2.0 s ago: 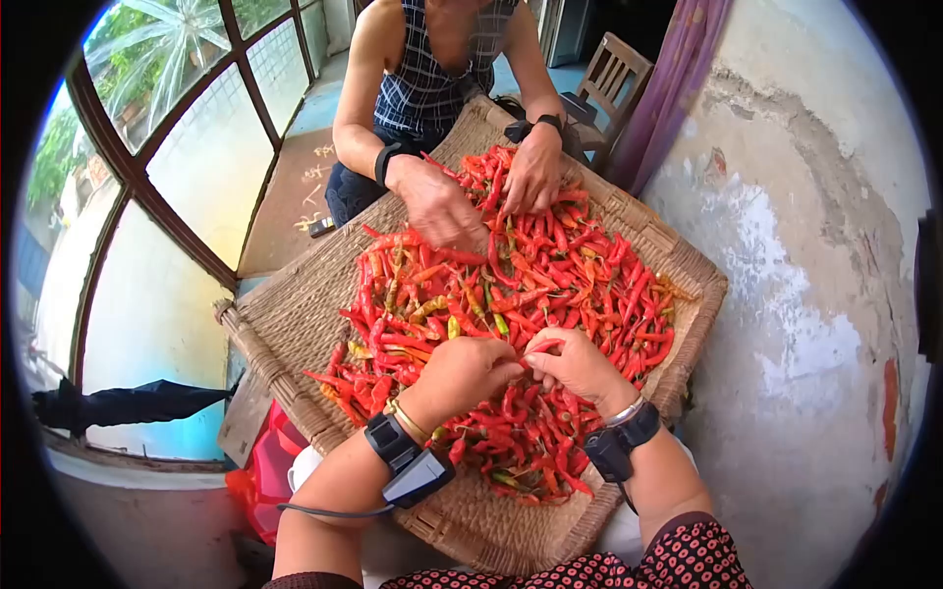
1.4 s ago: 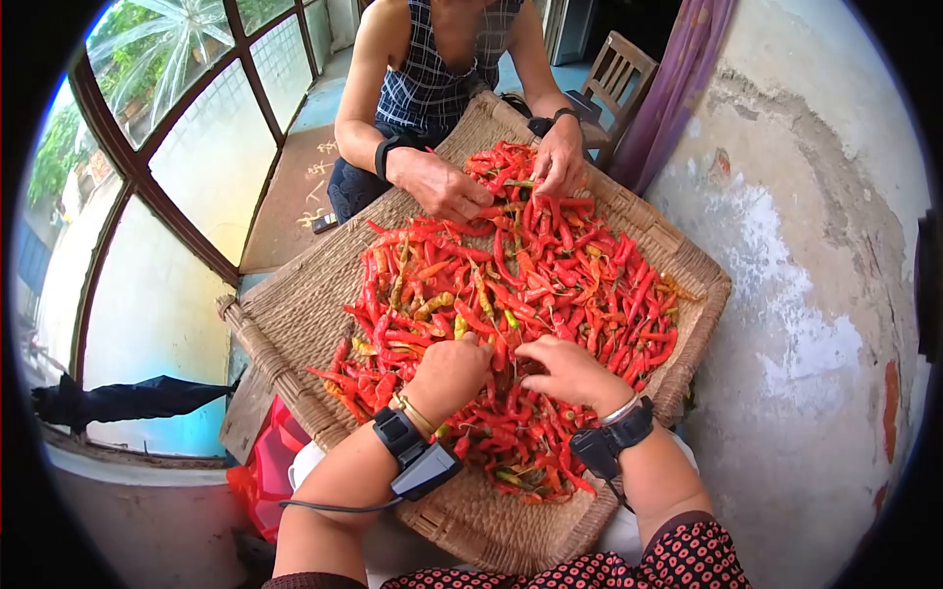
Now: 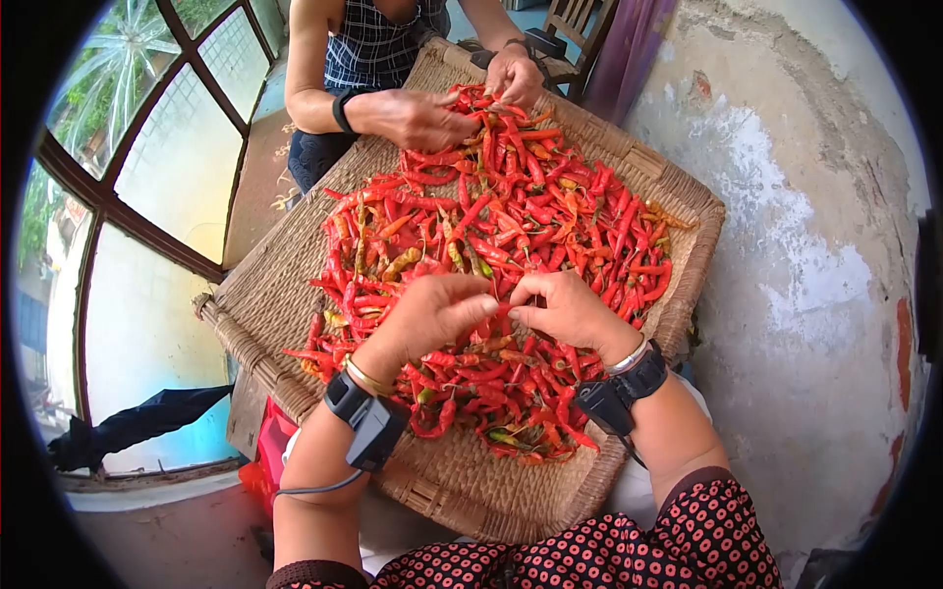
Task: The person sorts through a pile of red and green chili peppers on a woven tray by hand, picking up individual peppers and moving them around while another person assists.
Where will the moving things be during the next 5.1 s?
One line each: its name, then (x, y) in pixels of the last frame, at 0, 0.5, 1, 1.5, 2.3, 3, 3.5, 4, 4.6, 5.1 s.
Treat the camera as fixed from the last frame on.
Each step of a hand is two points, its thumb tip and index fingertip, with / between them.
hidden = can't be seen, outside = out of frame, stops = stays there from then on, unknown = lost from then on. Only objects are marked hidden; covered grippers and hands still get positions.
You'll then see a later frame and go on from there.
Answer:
left hand: (492, 300)/(488, 292) (461, 293)/(460, 301) (469, 328)/(460, 307) (454, 351)/(458, 318) (462, 346)/(459, 337) (518, 350)/(516, 315) (465, 254)/(459, 217) (527, 358)/(529, 368) (445, 255)/(445, 232) (480, 319)/(482, 299)
right hand: (512, 317)/(516, 309) (519, 317)/(514, 316) (527, 328)/(516, 327) (559, 280)/(559, 252) (591, 273)/(595, 265) (517, 340)/(520, 336) (519, 322)/(504, 316) (570, 251)/(545, 239) (546, 264)/(539, 258) (528, 318)/(527, 296)

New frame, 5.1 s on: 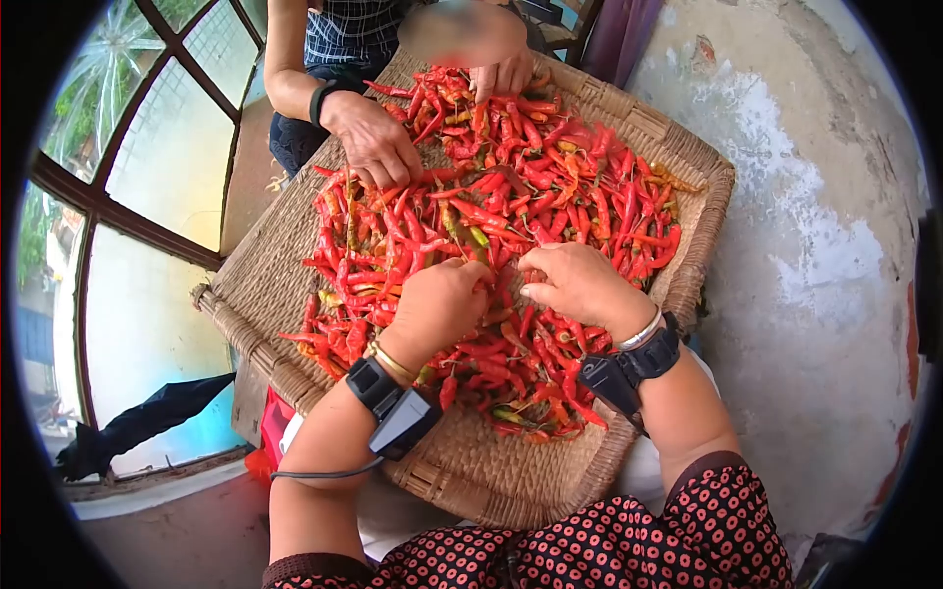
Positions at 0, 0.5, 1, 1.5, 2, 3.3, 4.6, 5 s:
long red chili pepper: hidden hidden hidden hidden hidden hidden (456, 286) (411, 195)
left hand: (479, 291)/(481, 271) (419, 218)/(435, 219) (452, 246)/(448, 228) (453, 294)/(440, 275) (466, 291)/(463, 262) (503, 317)/(505, 292) (450, 306)/(436, 284) (435, 226)/(440, 218)
right hand: (530, 289)/(528, 266) (528, 301)/(526, 280) (523, 292)/(514, 258) (510, 297)/(505, 270) (500, 291)/(500, 284) (521, 327)/(524, 317) (535, 315)/(529, 311) (530, 338)/(526, 330)

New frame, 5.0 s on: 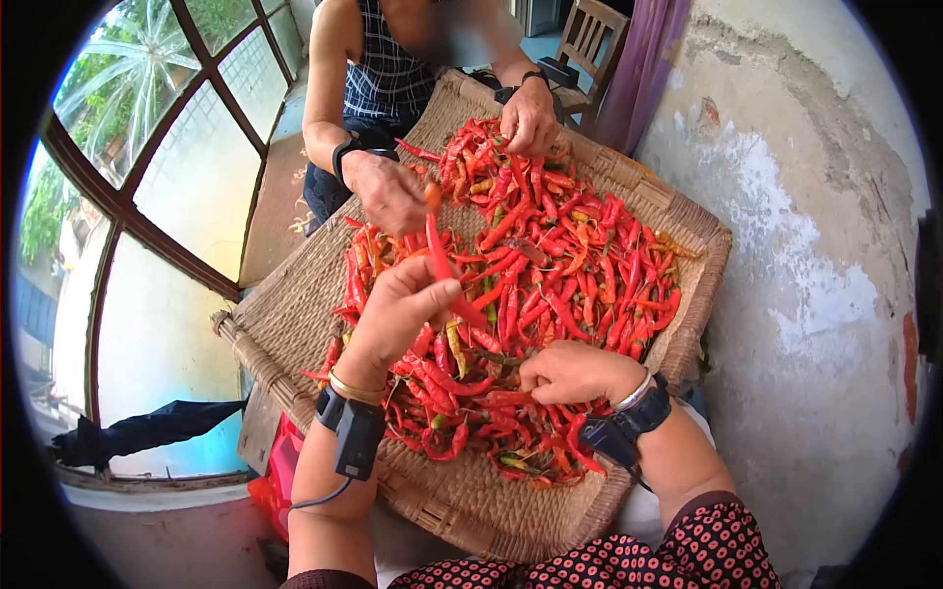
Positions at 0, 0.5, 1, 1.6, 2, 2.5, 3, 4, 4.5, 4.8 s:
wrinkled yellow-green chili pepper: hidden hidden hidden hidden (505, 367) (503, 367) (467, 271) stops
long curved red chili pepper: hidden hidden hidden hidden hidden hidden hidden (514, 353) (490, 357) (490, 357)
left hand: (461, 291)/(465, 283) (499, 378)/(499, 357) (445, 264)/(453, 266) (460, 358)/(460, 336) (488, 389)/(496, 377) (445, 328)/(434, 313) (438, 308)/(421, 306) (469, 325)/(462, 307) (459, 335)/(459, 326) (452, 327)/(443, 336)
right hand: (539, 392)/(535, 385) (526, 377)/(517, 376) (536, 308)/(533, 301) (515, 359)/(515, 343) (511, 382)/(491, 356) (530, 363)/(520, 351) (530, 309)/(526, 275) (529, 328)/(528, 328) (529, 313)/(522, 292) (527, 343)/(522, 324)

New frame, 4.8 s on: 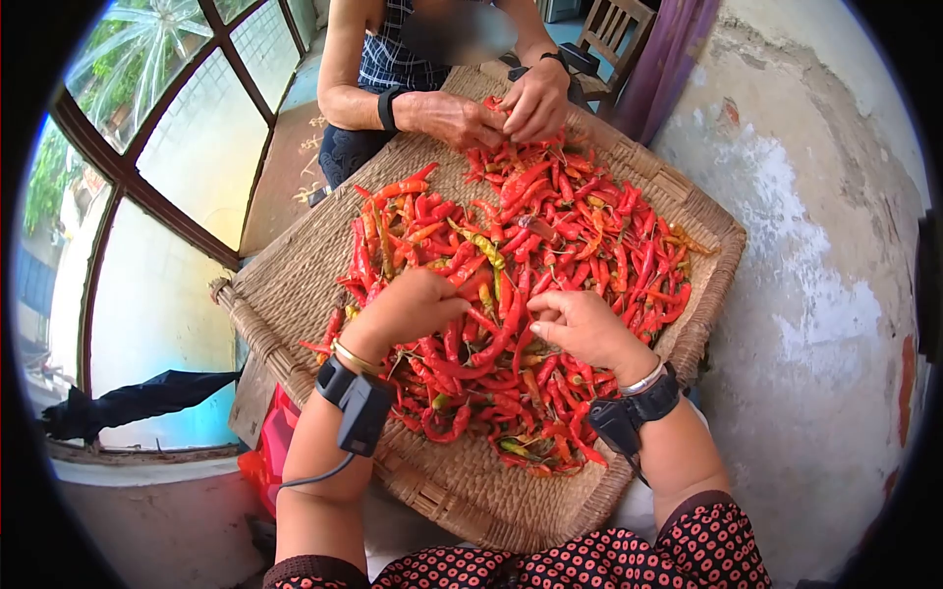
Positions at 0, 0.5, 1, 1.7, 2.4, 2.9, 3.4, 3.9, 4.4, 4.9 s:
slim red chili pepper: hidden hidden (532, 357) (565, 365) (558, 352) (544, 349) hidden hidden hidden hidden
left hand: (462, 304)/(452, 312) (481, 288)/(484, 258) (484, 264)/(488, 253) (489, 271)/(487, 258) (483, 204)/(481, 187) (536, 364)/(537, 343) (507, 285)/(492, 243) (529, 378)/(521, 362) (523, 399)/(518, 380) (522, 401)/(528, 378)
right hand: (539, 325)/(534, 306) (515, 377)/(495, 345) (545, 365)/(550, 349) (572, 372)/(575, 354) (564, 356)/(568, 337) (553, 357)/(552, 334) (567, 330)/(567, 285) (560, 354)/(558, 324) (565, 391)/(555, 366) (568, 406)/(561, 384)

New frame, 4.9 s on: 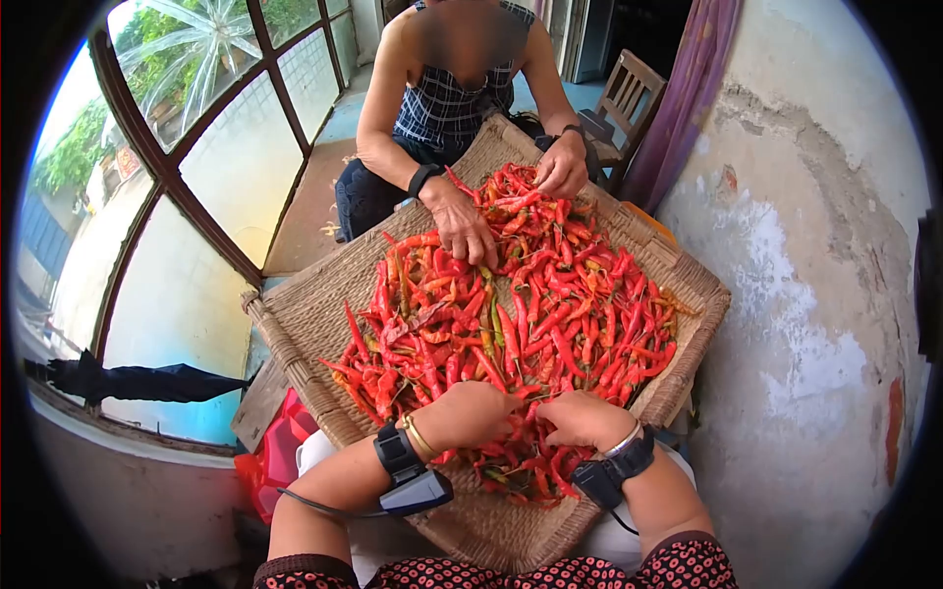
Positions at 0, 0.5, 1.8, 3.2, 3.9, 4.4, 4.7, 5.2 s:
olive green chili pepper: hidden hidden hidden hidden hidden (498, 376) (506, 324) (532, 257)
left hand: (506, 430)/(514, 411) (505, 331)/(507, 314) (487, 388)/(484, 373) (486, 332)/(488, 325) (439, 302)/(445, 294) (465, 319)/(486, 324) (453, 279)/(476, 276) (494, 364)/(496, 347)
right hand: (548, 441)/(545, 421) (554, 424)/(547, 420) (551, 408)/(547, 391) (533, 374)/(531, 359) (525, 381)/(524, 364) (515, 387)/(509, 364) (529, 384)/(530, 375) (522, 392)/(515, 363)

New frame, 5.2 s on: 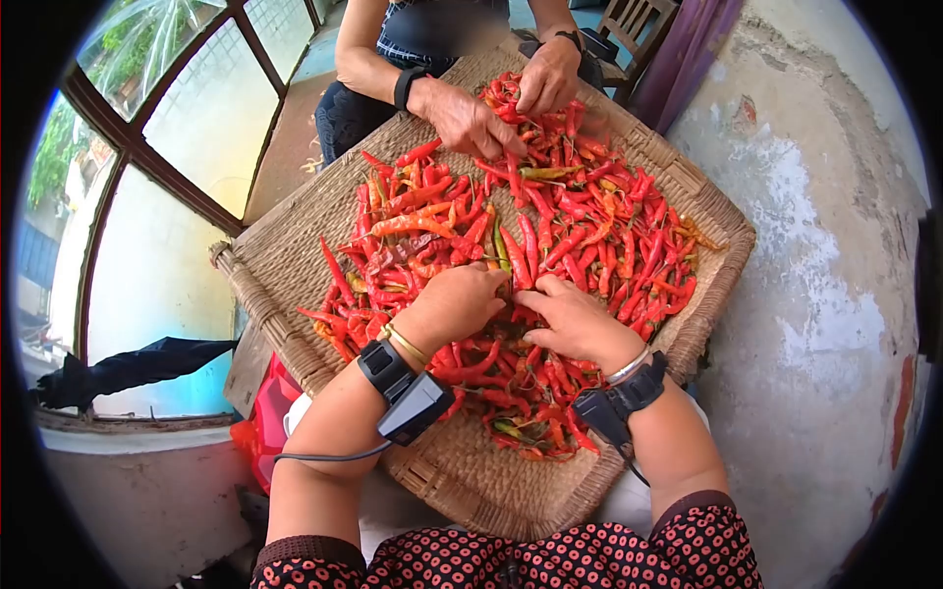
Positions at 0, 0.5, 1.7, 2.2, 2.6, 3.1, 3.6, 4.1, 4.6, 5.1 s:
long red chili pepper: hidden hidden hidden hidden (542, 301) (394, 246) (394, 246) hidden hidden hidden
plump red chili pepper: hidden hidden hidden hidden hidden (530, 342) (546, 317) hidden hidden hidden
left hand: (501, 301)/(502, 280) (512, 299)/(511, 287) (499, 288)/(499, 280) (506, 259)/(506, 248) (532, 320)/(527, 328) (539, 322)/(528, 328) (540, 336)/(526, 348) (466, 277)/(445, 248) (437, 281)/(426, 276) (508, 302)/(503, 309)
right hand: (535, 333)/(525, 299) (542, 310)/(538, 311) (551, 366)/(549, 343) (552, 321)/(552, 315) (547, 312)/(540, 299) (545, 317)/(535, 307) (558, 289)/(549, 268) (543, 346)/(539, 313) (539, 344)/(536, 314) (548, 351)/(546, 331)

